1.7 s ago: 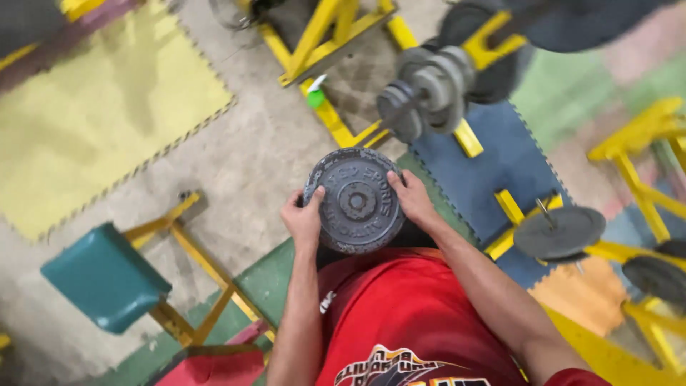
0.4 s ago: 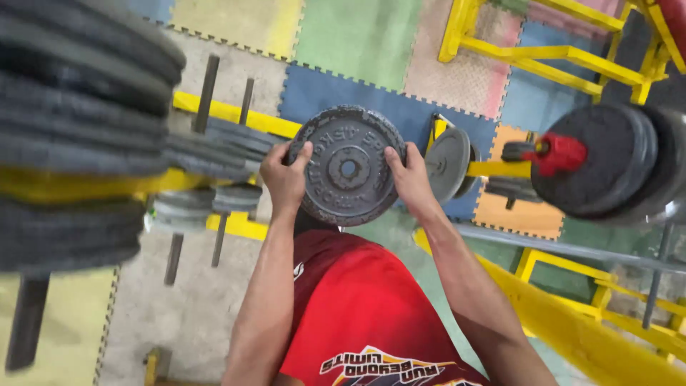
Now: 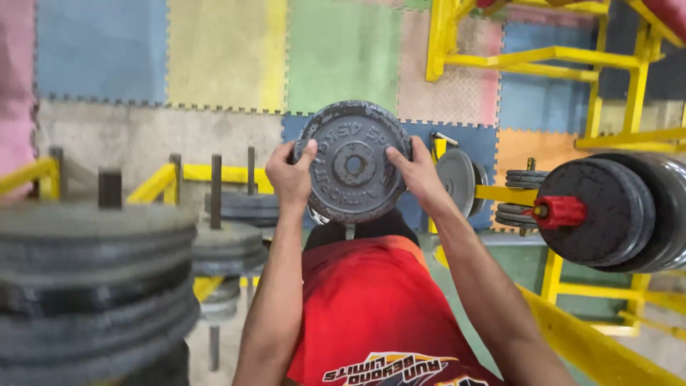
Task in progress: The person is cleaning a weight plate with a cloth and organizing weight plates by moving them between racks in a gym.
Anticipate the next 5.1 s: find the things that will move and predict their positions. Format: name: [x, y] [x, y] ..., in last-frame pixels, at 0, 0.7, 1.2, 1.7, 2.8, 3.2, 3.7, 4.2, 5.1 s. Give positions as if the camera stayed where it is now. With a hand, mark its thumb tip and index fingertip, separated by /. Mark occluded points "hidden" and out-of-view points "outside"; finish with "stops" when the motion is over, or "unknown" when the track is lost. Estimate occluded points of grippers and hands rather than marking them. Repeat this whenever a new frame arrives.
gray 10 lb weight plate: [354, 164] outside outside outside outside outside outside outside outside
left hand: [313, 143]/[300, 143] outside outside outside outside outside outside outside outside
right hand: [389, 149]/[392, 146] outside outside outside outside outside outside outside outside

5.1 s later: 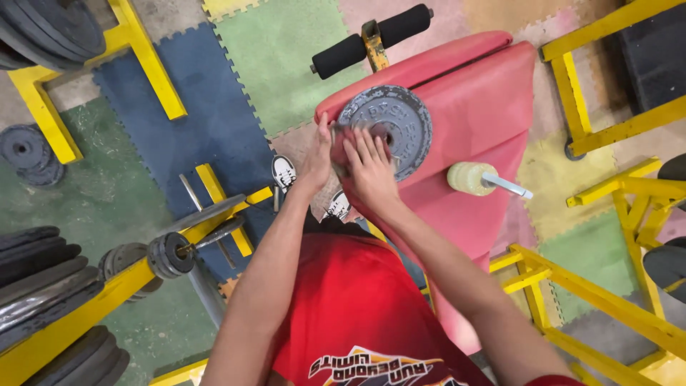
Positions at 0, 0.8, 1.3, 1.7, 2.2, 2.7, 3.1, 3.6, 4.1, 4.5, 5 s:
red and gray cleaning cloth: [354, 148] [362, 125] [360, 147] [405, 161] [406, 154] [403, 102] [398, 152] [419, 125] [363, 177] [439, 143] [363, 120]
left hand: [322, 128]/[323, 113] [336, 135]/[332, 121] [338, 136]/[334, 121] [377, 163]/[360, 115] [383, 189]/[369, 123] [383, 188]/[364, 123] [380, 187]/[365, 124] [383, 189]/[368, 124] [344, 150]/[355, 113] [345, 159]/[353, 111] [325, 132]/[318, 86]
right hand: [353, 164]/[353, 134] [362, 142]/[366, 119] [355, 162]/[362, 139] [400, 169]/[405, 153] [404, 165]/[409, 151] [387, 124]/[387, 110] [399, 168]/[410, 150] [409, 134]/[410, 113] [352, 183]/[354, 169] [440, 142]/[445, 133] [340, 149]/[336, 124]

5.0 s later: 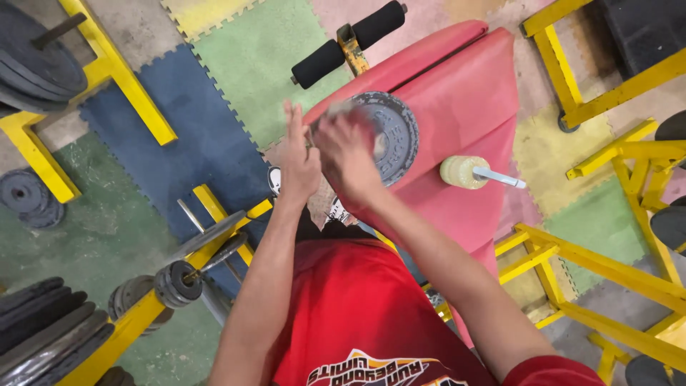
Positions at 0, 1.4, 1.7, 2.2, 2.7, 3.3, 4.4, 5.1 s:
gray 10 lb weight plate: [372, 139] [361, 179] [362, 179] [391, 154] [379, 128] [370, 143] stops
red and gray cleaning cloth: [348, 125] [389, 180] [378, 182] [397, 205] [386, 190] [376, 213] [348, 142] [374, 167]
left hand: [310, 147]/[296, 103] [336, 194]/[321, 195] [351, 196]/[335, 195] [396, 154]/[379, 136] [362, 151]/[345, 120] [355, 169]/[326, 123] [315, 147]/[314, 127] [337, 138]/[321, 118]
right hand: [327, 161]/[320, 136] [375, 222]/[371, 187] [370, 222]/[375, 188] [401, 203]/[405, 173] [388, 164]/[400, 138] [375, 189]/[384, 177] [351, 177]/[337, 158] [374, 196]/[358, 177]

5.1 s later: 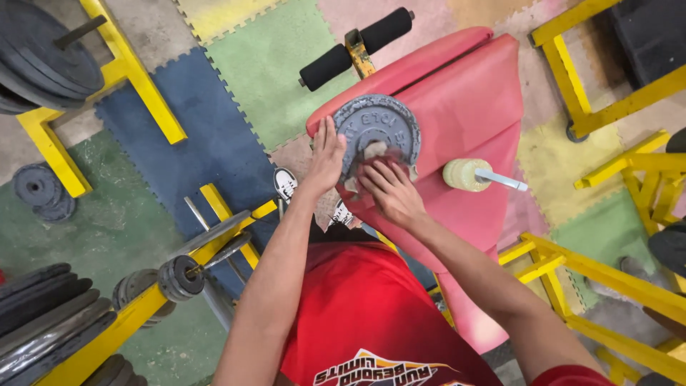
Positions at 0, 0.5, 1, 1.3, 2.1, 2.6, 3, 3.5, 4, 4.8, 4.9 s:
gray 10 lb weight plate: [373, 143] [373, 142] [371, 144] [370, 144] [373, 143] [371, 145] [372, 143] [375, 141] [372, 143] [359, 147] [350, 148]
red and gray cleaning cloth: [377, 166] [375, 130] [396, 134] [379, 115] [392, 128] [405, 107] [369, 96] [383, 186] [438, 87] [442, 97] [442, 97]
left hand: [342, 137]/[327, 117] [337, 135]/[325, 117] [345, 138]/[327, 117] [347, 138]/[326, 117] [354, 143]/[326, 117] [351, 142]/[326, 119] [347, 143]/[325, 118] [348, 141]/[327, 115] [343, 162]/[317, 152] [337, 175]/[329, 178] [331, 177]/[329, 180]
right hand: [377, 195]/[361, 175] [361, 160]/[354, 138] [389, 153]/[382, 132] [376, 137]/[370, 117] [384, 145]/[392, 120] [399, 118]/[409, 95] [354, 126]/[349, 101] [386, 197]/[393, 174] [425, 110]/[432, 84] [356, 108]/[378, 99] [343, 111]/[367, 104]

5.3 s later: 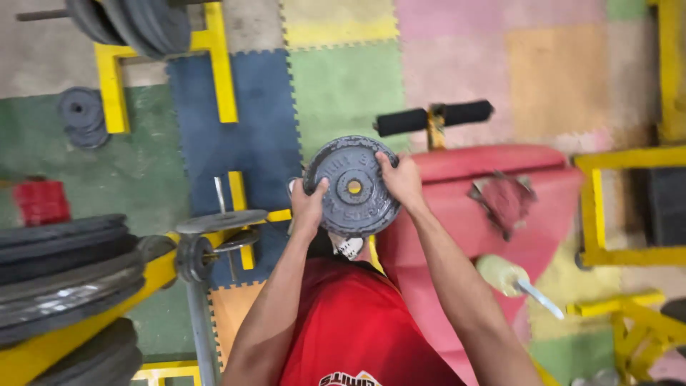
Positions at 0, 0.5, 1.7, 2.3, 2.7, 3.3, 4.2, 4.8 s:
gray 10 lb weight plate: [353, 187] [256, 136] [93, 13] outside outside outside outside outside
left hand: [326, 180]/[317, 182] [211, 126]/[203, 135] [22, 12]/[31, 36] outside outside outside outside outside
right hand: [378, 154]/[389, 161] [272, 103]/[289, 107] outside outside outside outside outside outside

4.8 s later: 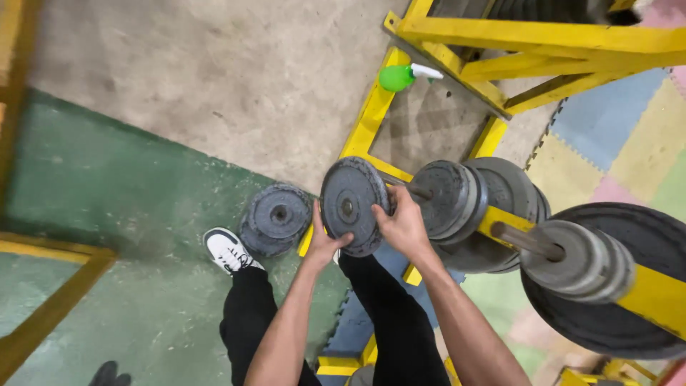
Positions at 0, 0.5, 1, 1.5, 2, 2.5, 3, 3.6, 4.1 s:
gray 10 lb weight plate: [352, 206] [354, 168] [356, 159] [375, 170] [412, 187] [430, 192] stops
left hand: [354, 237]/[315, 200] [354, 195]/[324, 166] [356, 185]/[330, 161] [370, 191]/[359, 176] [408, 210]/[389, 192] [426, 218]/[400, 195] [319, 202]/[292, 199] [263, 202]/[246, 206] [259, 206]/[249, 208]
right hand: [376, 207]/[388, 190] [375, 163]/[387, 151] [376, 149]/[388, 134] [386, 157]/[401, 130] [431, 175]/[441, 154] [451, 183]/[460, 163] [350, 199]/[347, 188] [297, 194]/[311, 185] [298, 191]/[305, 197]

